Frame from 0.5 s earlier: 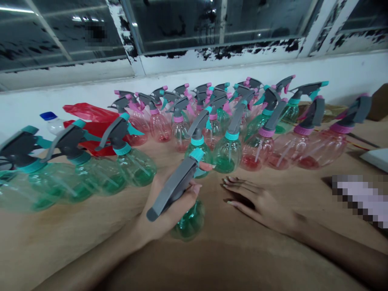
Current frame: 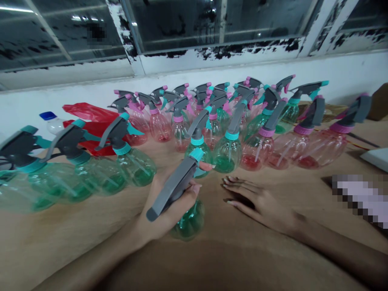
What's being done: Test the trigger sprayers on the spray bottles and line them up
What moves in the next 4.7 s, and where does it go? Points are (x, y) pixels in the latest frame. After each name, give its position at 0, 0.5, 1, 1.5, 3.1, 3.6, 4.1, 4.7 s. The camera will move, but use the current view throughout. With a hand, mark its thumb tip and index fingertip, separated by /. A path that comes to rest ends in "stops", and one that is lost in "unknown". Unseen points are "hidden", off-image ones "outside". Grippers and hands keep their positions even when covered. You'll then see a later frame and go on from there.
left hand: (198, 183)/(211, 182) (199, 183)/(211, 177) (195, 185)/(205, 185) (195, 181)/(202, 187) (197, 181)/(209, 177) (198, 182)/(210, 176) (197, 186)/(205, 185) (201, 182)/(211, 181)

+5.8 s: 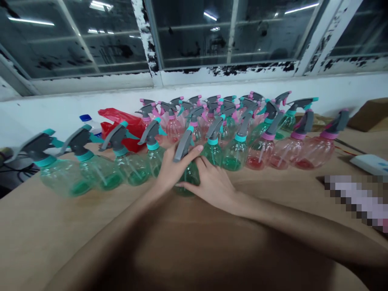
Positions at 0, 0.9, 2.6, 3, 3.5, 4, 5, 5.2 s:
green spray bottle with grey and teal trigger: (187, 163) (184, 150) stops
green spray bottle with grey and teal trigger: (213, 145) (213, 145) (221, 200) (219, 198) (219, 190) stops
left hand: (200, 148)/(197, 147) (166, 179)/(170, 172) (245, 187)/(242, 165) (232, 184)/(240, 163) (232, 180)/(243, 163) (227, 180)/(243, 172) (227, 182)/(243, 167) (227, 182)/(243, 167)
right hand: (179, 185)/(192, 157) (178, 164)/(190, 143) (211, 232)/(221, 193) (245, 215)/(233, 183) (245, 209)/(234, 183) (245, 208)/(234, 184) unknown

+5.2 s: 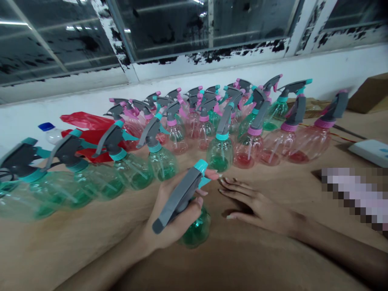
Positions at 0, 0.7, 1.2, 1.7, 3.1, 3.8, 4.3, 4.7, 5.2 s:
green spray bottle with grey and teal trigger: (190, 209) (190, 208) (189, 207) (191, 202) (190, 202) stops
left hand: (199, 201)/(218, 179) (203, 201)/(219, 174) (203, 197)/(211, 196) (202, 187)/(209, 171) (200, 186)/(209, 169) (201, 186)/(211, 169) (200, 188)/(209, 176) (198, 186)/(207, 177) (198, 185)/(204, 190)

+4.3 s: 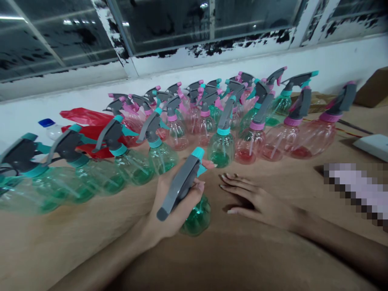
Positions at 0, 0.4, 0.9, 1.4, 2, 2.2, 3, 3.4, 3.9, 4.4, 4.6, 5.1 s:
left hand: (200, 183)/(210, 171) (198, 181)/(207, 171) (199, 180)/(204, 184) stops

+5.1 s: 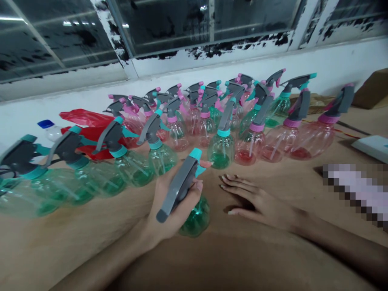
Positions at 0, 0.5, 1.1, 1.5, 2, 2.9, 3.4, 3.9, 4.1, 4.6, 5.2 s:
green spray bottle with grey and teal trigger: (189, 197) (188, 200) (191, 201) (192, 171) (189, 150) (190, 142) stops
green spray bottle with grey and teal trigger: (222, 140) (222, 140) (222, 140) (222, 140) (222, 140) (222, 140) (221, 139) (228, 164) (233, 179) (210, 196) (200, 196)
left hand: (201, 183)/(208, 170) (204, 183)/(207, 166) (217, 195)/(204, 159) (173, 206)/(172, 185) (166, 202)/(168, 190) (198, 177)/(200, 170) (206, 172)/(206, 168) (222, 172)/(212, 157) (246, 176)/(228, 148) (219, 184)/(229, 163) (208, 182)/(221, 158)
right hand: (233, 213)/(222, 185) (228, 223)/(217, 185) (182, 234)/(194, 187) (187, 193)/(202, 165) (185, 166)/(201, 147) (232, 160)/(235, 147) (215, 147)/(230, 128) unknown

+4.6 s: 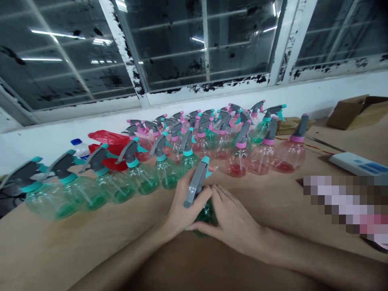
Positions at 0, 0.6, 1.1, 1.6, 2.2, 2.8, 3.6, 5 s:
green spray bottle with grey and teal trigger: (202, 196) (193, 194) (193, 192) stops
left hand: (208, 186)/(215, 170) (200, 185)/(210, 167) (201, 189)/(212, 170) (202, 190)/(211, 174) (199, 188)/(210, 182) (201, 184)/(206, 183) (202, 182)/(205, 185) (204, 181)/(210, 180)
right hand: (189, 227)/(199, 198) (223, 213)/(216, 189) (222, 211)/(215, 191) stops

